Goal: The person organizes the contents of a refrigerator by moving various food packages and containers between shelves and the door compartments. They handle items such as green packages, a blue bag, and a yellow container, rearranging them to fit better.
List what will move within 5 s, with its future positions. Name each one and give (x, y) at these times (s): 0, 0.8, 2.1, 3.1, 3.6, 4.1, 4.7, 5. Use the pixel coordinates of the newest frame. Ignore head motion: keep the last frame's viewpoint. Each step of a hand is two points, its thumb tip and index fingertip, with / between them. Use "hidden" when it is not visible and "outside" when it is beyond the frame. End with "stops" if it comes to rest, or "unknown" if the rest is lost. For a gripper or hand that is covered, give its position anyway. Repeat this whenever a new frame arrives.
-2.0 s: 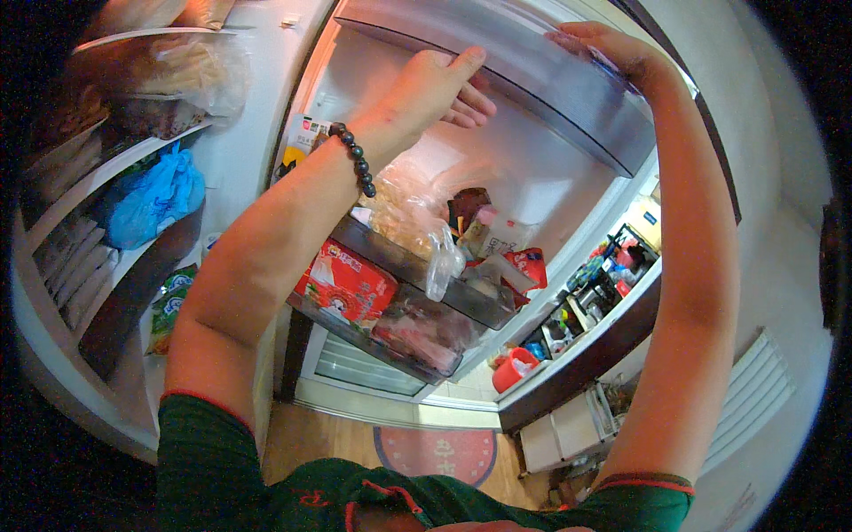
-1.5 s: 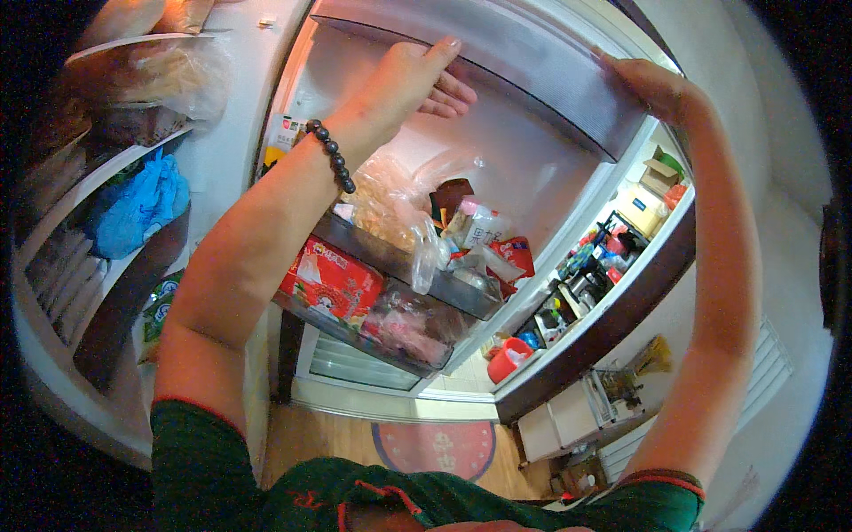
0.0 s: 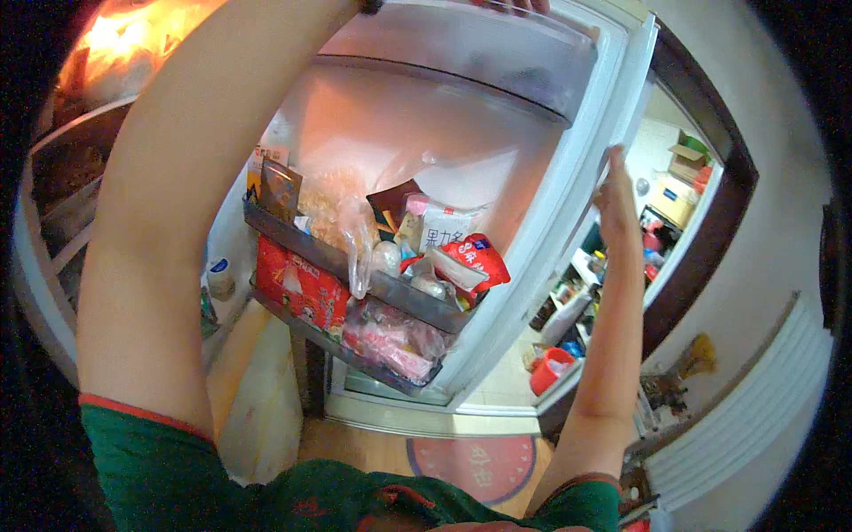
white and purple cleaning cloth: (535, 85) (535, 85) (524, 72) (552, 26) outside (225, 188) outside (315, 28)
white refrigerator door: (419, 180) (443, 175) (422, 169) (417, 172) (408, 175) (414, 155) stops
left hand: outside/(528, 9) (499, 39)/(481, 43) (531, 79)/(531, 77) (565, 5)/(552, 13) outside (225, 132)/(238, 130) (319, 63)/(290, 25) (320, 63)/(305, 26)
right hand: (620, 140)/(607, 142) (600, 164)/(599, 148) (588, 163)/(590, 147) (589, 164)/(590, 151) (581, 161)/(583, 154) (563, 187)/(595, 157) outside (322, 6)/(324, 2)

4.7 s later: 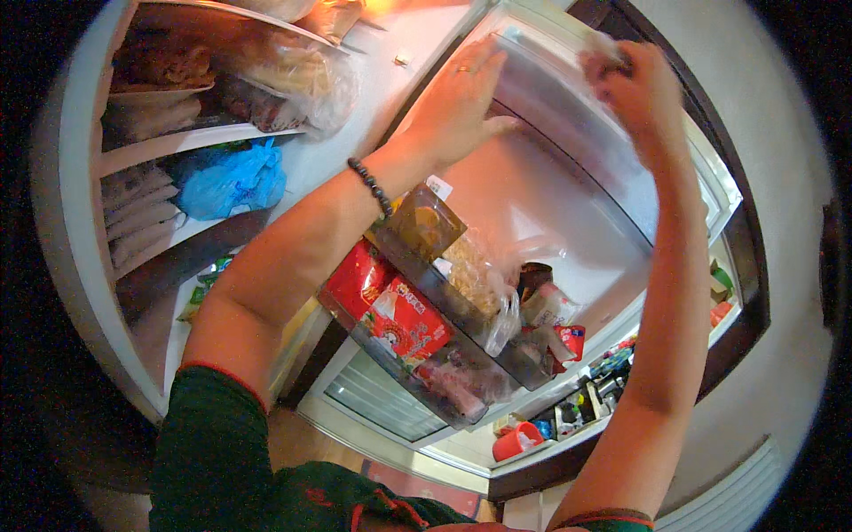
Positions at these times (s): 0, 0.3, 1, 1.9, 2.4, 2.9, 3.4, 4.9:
white and purple cleaning cloth: (603, 64) (513, 75) (512, 79) (654, 179) (624, 151) (549, 28) (578, 55) (579, 61)
left hand: (505, 112)/(501, 59) (498, 107)/(502, 64) (486, 93)/(495, 68) (499, 105)/(509, 66) (487, 96)/(502, 67) (478, 118)/(494, 93) (474, 128)/(497, 98) (434, 137)/(422, 124)
right hand: (611, 75)/(611, 67) (519, 52)/(519, 48) (493, 56)/(501, 57) (650, 156)/(651, 161) (609, 97)/(617, 111) (536, 18)/(541, 25) (570, 50)/(571, 47) (600, 71)/(588, 61)

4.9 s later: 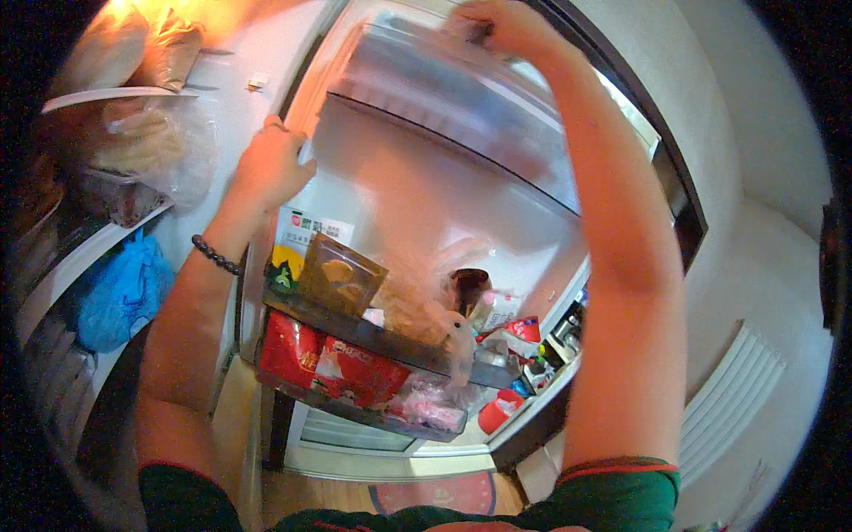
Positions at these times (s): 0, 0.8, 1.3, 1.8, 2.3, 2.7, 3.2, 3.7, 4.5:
white and purple cleaning cloth: (466, 32) (501, 45) (623, 128) outside (321, 93) (268, 211) (346, 131) (562, 238) (558, 234)
left hand: (316, 163)/(299, 153) (299, 161)/(282, 160) (309, 163)/(293, 155) (327, 171)/(322, 155) (326, 157)/(314, 144) (255, 200)/(244, 169) (312, 204)/(309, 173) (331, 218)/(327, 210) (324, 223)/(325, 214)
right hand: (491, 38)/(477, 29) (512, 58)/(503, 45) (635, 106)/(640, 103) outside (302, 83)/(300, 73) (247, 188)/(249, 177) (364, 173)/(341, 144) (564, 254)/(560, 231) (574, 258)/(564, 246)

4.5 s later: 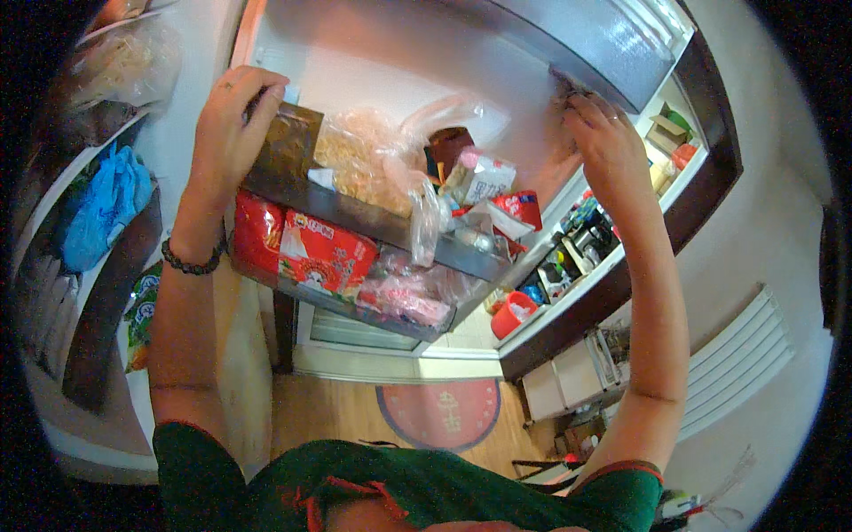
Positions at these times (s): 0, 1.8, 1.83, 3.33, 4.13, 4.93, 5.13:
white and purple cleaning cloth: (564, 104) (395, 294) (395, 295) (191, 416) (353, 343) (211, 315) (217, 317)
brown sauce packet: (286, 146) (273, 128) (270, 128) (120, 406) (135, 393) stops
green and silver packet: (142, 311) (142, 311) (142, 311) (142, 311) (162, 291) (151, 249) (184, 287)
green and silver packet: (150, 279) (150, 279) (150, 279) (150, 279) (150, 279) (150, 279) (189, 299)
left hand: (276, 89)/(278, 81) (265, 117)/(249, 90) (265, 114)/(249, 87) (142, 383)/(131, 371) (194, 324)/(169, 280) (149, 265)/(145, 241) (183, 290)/(183, 267)
right hand: (585, 134)/(572, 118) (393, 255)/(408, 254) (392, 255)/(407, 255) (148, 391)/(144, 397) (330, 308)/(317, 287) (194, 285)/(195, 289) (202, 288)/(197, 293)

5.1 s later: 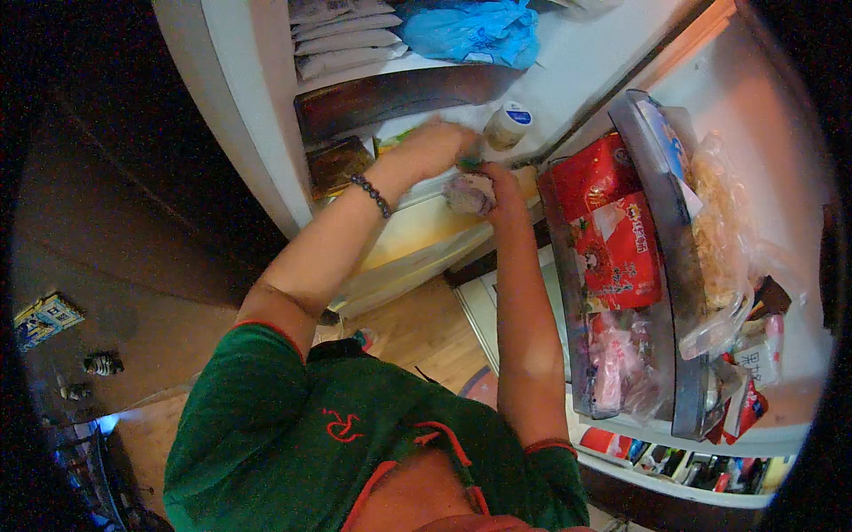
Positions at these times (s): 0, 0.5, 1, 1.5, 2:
white and purple cleaning cloth: (467, 194) (483, 206) (447, 214) (497, 238) (515, 247)
green and silver packet: (467, 146) (478, 115) (457, 94) (480, 105) (484, 127)
green and silver packet: (470, 160) (482, 125) (466, 99) (490, 110) (496, 130)
green and yellow chicken breast packet: (391, 142) (391, 142) (432, 155) (502, 172) (520, 185)
left hand: (467, 148)/(484, 132) (453, 117)/(464, 105) (431, 82)/(427, 75) (452, 93)/(444, 86) (460, 113)/(462, 117)
right hand: (480, 163)/(471, 161) (477, 166)/(476, 157) (451, 185)/(441, 170) (520, 208)/(520, 193) (538, 203)/(541, 191)

